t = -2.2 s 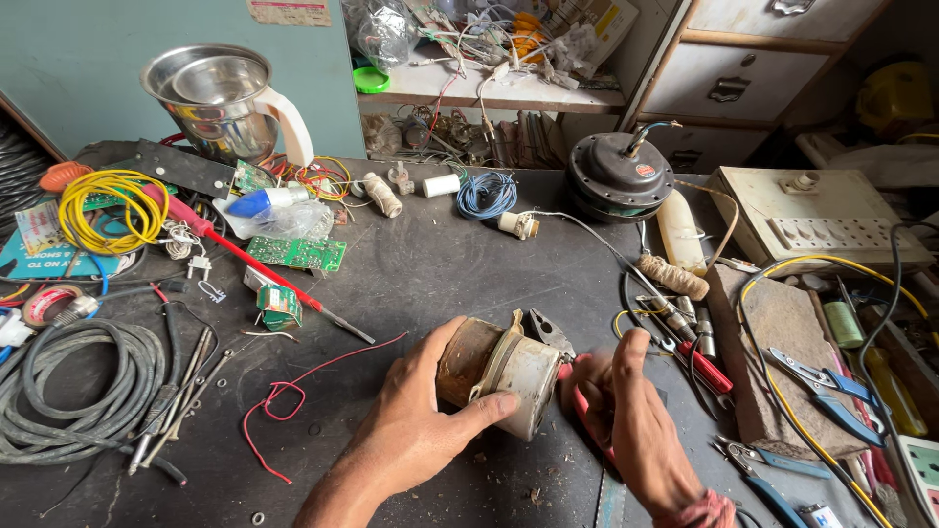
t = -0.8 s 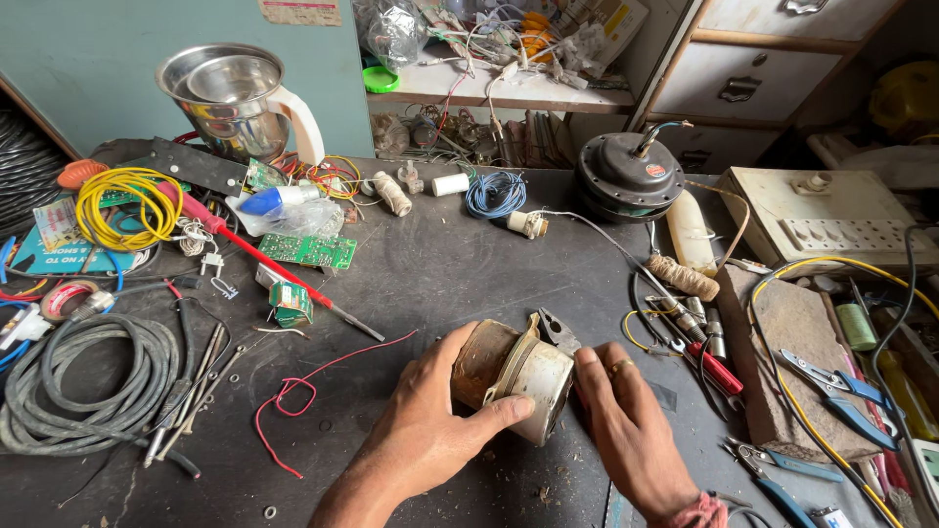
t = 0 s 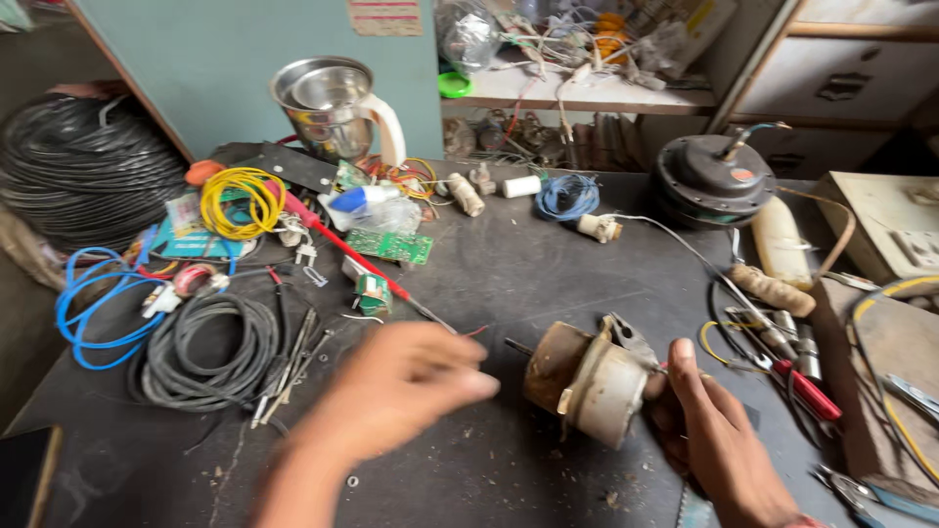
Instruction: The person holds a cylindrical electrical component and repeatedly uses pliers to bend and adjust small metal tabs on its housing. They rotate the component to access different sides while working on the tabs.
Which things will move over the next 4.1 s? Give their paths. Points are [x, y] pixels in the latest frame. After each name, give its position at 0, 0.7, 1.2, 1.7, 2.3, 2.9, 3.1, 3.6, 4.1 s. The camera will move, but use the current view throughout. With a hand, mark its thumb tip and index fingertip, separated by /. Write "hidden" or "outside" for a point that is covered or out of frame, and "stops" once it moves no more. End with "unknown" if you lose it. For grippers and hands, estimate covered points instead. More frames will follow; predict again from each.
beige cylindrical motor: [588, 384] [588, 384] [588, 384] [595, 384] [549, 389] [516, 392] [521, 378] [512, 379] [540, 391]
long thin metal bolt: [293, 359] [289, 336] [587, 335] [694, 328] [627, 351] [647, 341] [640, 341] [605, 357] [630, 352]
left hand: [483, 391]/[470, 354] [282, 366]/[280, 356] [589, 344]/[578, 342] [629, 440]/[540, 310] [584, 458]/[507, 307] [502, 327]/[478, 341] [519, 318]/[486, 318] [484, 304]/[491, 330] [515, 348]/[502, 325]
right hand: [680, 346]/[651, 392] [659, 347]/[644, 404] [614, 402]/[628, 391] [689, 368]/[682, 375] [634, 393]/[619, 395] [643, 374]/[625, 382] [645, 382]/[619, 383] [617, 406]/[595, 405] [643, 400]/[616, 398]

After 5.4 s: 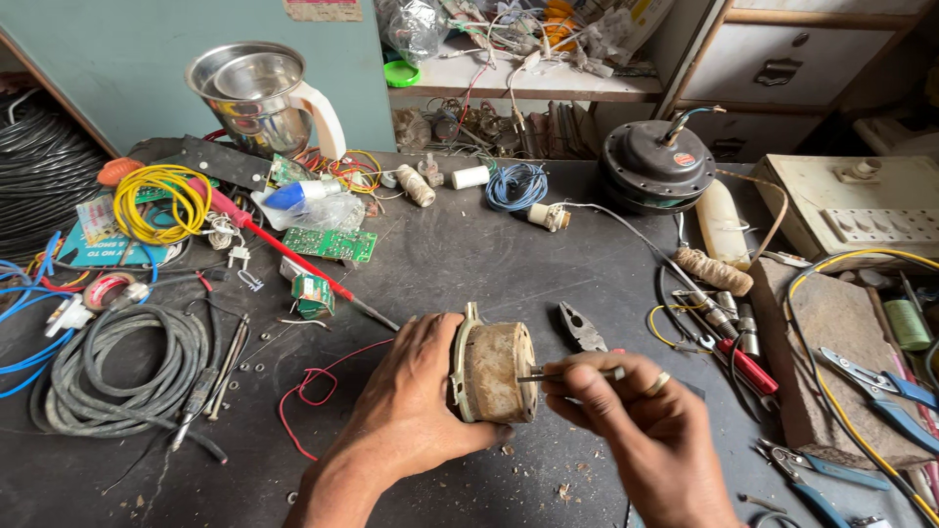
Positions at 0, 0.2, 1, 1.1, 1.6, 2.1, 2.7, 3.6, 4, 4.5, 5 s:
beige cylindrical motor: [481, 373] [485, 373] [484, 384] [485, 384] [486, 383] [509, 378] [510, 375] [514, 365] [517, 366] [510, 368] [509, 370]
long thin metal bolt: [566, 375] [566, 373] [549, 386] [538, 391] hidden hidden hidden hidden hidden hidden hidden
left hand: [499, 436]/[469, 323] [499, 434]/[469, 328] [484, 460]/[458, 306] [460, 458]/[442, 313] [445, 448]/[419, 338] [490, 426]/[443, 351] [530, 430]/[447, 342] [550, 405]/[453, 331] [549, 414]/[451, 328] [543, 412]/[444, 332] [540, 419]/[463, 322]
right hand: [590, 380]/[570, 369] [585, 372]/[567, 366] [548, 390]/[565, 382] [558, 396]/[562, 400] [562, 401]/[556, 402] [579, 378]/[568, 394] [595, 363]/[581, 383] [596, 367]/[577, 369] [596, 373]/[580, 376] [596, 369]/[573, 363] [576, 392]/[566, 370]

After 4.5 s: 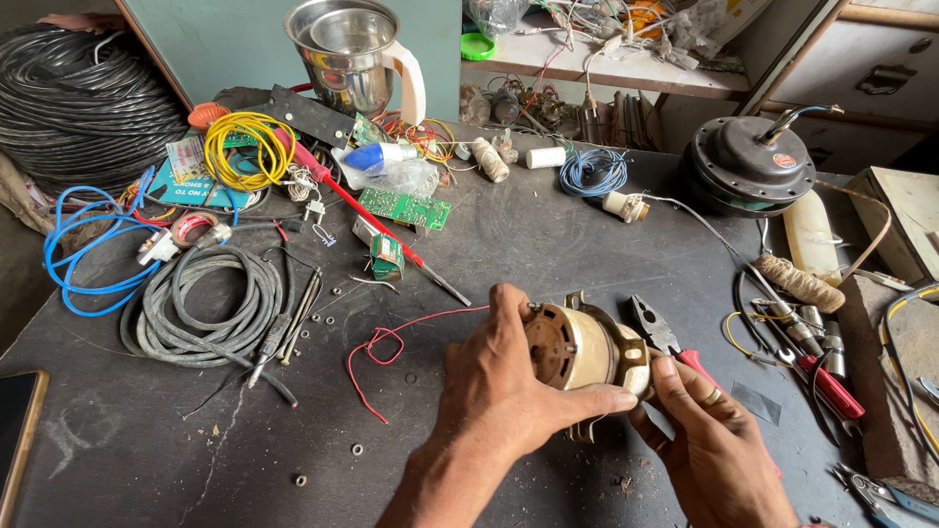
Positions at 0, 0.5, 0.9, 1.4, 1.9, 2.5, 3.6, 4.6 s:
beige cylindrical motor: [587, 356] [587, 359] [566, 370] [571, 374] [576, 374] [554, 343] [552, 345] [547, 384]
red-handled pliers: [682, 358] [682, 358] [682, 358] [682, 358] [682, 358] [688, 404] stops
small metal nut: [357, 449] [357, 449] [357, 449] [357, 449] [357, 449] [357, 449] [357, 449] [373, 468]
left hand: [629, 404]/[528, 311] [624, 410]/[546, 304] [591, 429]/[540, 314] [594, 440]/[549, 320] [596, 433]/[555, 314] [582, 397]/[534, 291] [601, 402]/[510, 305] [363, 463]/[353, 460]
right hand: [673, 371]/[646, 362] [653, 390]/[641, 367] [651, 383]/[626, 380] [648, 389]/[627, 387] [680, 393]/[728, 357] [700, 433]/[667, 420] [584, 466]/[622, 385] [592, 442]/[610, 378]

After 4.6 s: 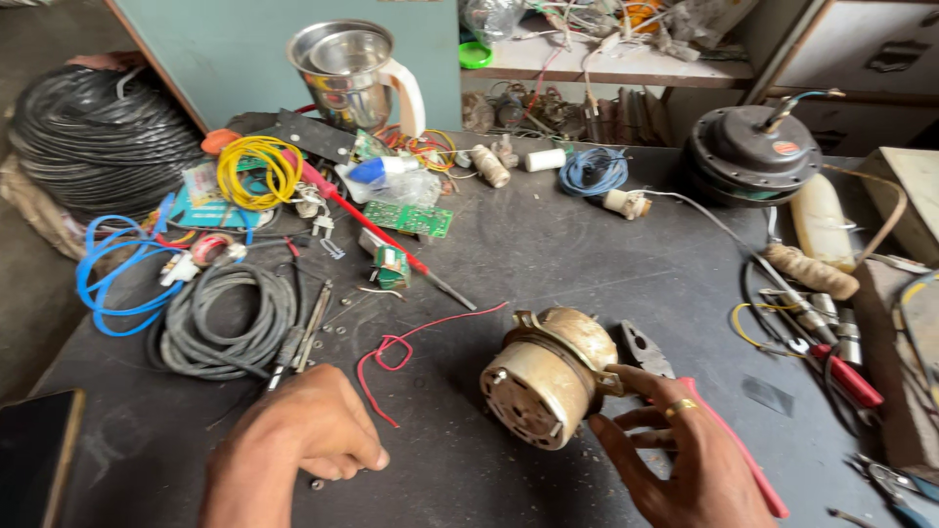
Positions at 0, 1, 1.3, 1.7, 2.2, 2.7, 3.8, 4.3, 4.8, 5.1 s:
beige cylindrical motor: [549, 377] [564, 344] [561, 326] [563, 327] [565, 326] [558, 322] [560, 327] [560, 325] [560, 331] [568, 326]
small metal nut: [381, 463] [577, 405] [593, 384] [598, 381] [598, 376] [581, 381] hidden [583, 393] [601, 367] [623, 359]
left hand: [373, 460]/[364, 457] [568, 412]/[572, 396] [587, 395]/[589, 375] [591, 391]/[592, 381] [588, 386]/[582, 378] [576, 394]/[571, 372] [542, 411]/[533, 398] [587, 419]/[576, 384] [551, 386]/[539, 290] [585, 379]/[545, 293]
right hand: [596, 432]/[612, 369] [587, 423]/[608, 353] [601, 405]/[608, 352] [594, 408]/[600, 356] [593, 408]/[601, 356] [587, 413]/[589, 365] [570, 420]/[583, 382] [592, 435]/[583, 393] [606, 396]/[606, 358] [632, 391]/[629, 362]

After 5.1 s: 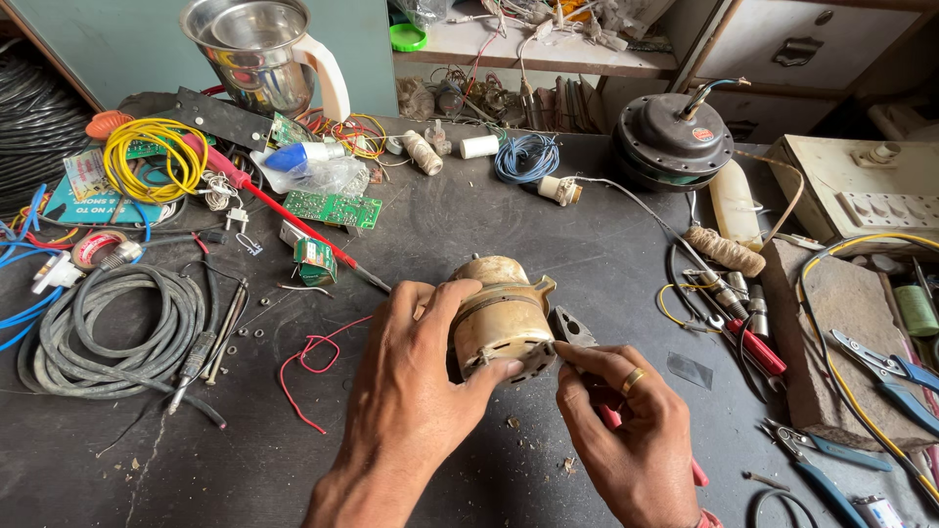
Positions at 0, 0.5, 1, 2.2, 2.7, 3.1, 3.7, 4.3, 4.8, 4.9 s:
beige cylindrical motor: [500, 317] [507, 317] [510, 321] [514, 327] [513, 326] [514, 327] stops
small metal nut: [555, 348] [558, 340] [566, 342] [572, 335] [571, 334] [569, 334] [578, 338] stops
left hand: [518, 371]/[475, 285] [524, 368]/[473, 292] [532, 373]/[478, 303] [538, 377]/[481, 298] [536, 381]/[482, 301] [538, 380]/[489, 296] [542, 378]/[490, 299] [541, 382]/[491, 295] [536, 385]/[487, 305] [532, 387]/[488, 302]
right hand: [566, 378]/[562, 349] [562, 376]/[565, 337] [563, 362]/[588, 329] [580, 361]/[585, 338] [581, 355]/[585, 330] [579, 352]/[584, 329] [632, 333]/[596, 340] [645, 329]/[604, 383] [597, 344]/[585, 337] [591, 350]/[584, 350]

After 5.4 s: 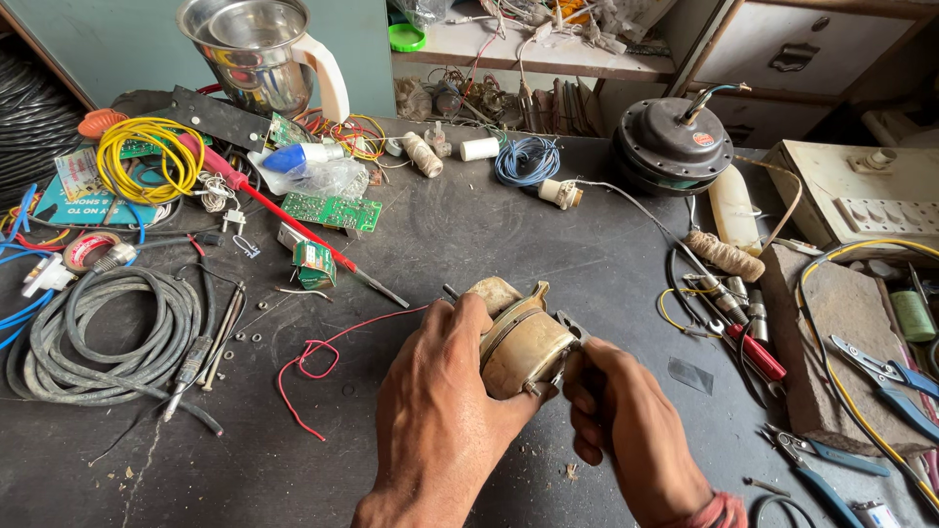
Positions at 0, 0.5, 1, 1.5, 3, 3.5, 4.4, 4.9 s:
beige cylindrical motor: [519, 340] [518, 341] [515, 342] [511, 332] [511, 332] [511, 332] [480, 340] [438, 372]
small metal nut: hidden hidden hidden hidden [546, 356] [567, 354] [581, 344] [532, 371]
left hand: [532, 395]/[488, 308] [528, 395]/[488, 313] [538, 396]/[488, 315] [260, 304]/[250, 288] [520, 358]/[517, 348] [554, 352]/[559, 337] [495, 360]/[406, 316] [409, 405]/[403, 372]
right hand: [594, 335]/[580, 385] [575, 361]/[582, 343] [592, 336]/[589, 380] [586, 329]/[578, 380] [587, 377]/[566, 338] [588, 369]/[585, 353] [587, 355]/[577, 349] [543, 372]/[528, 369]

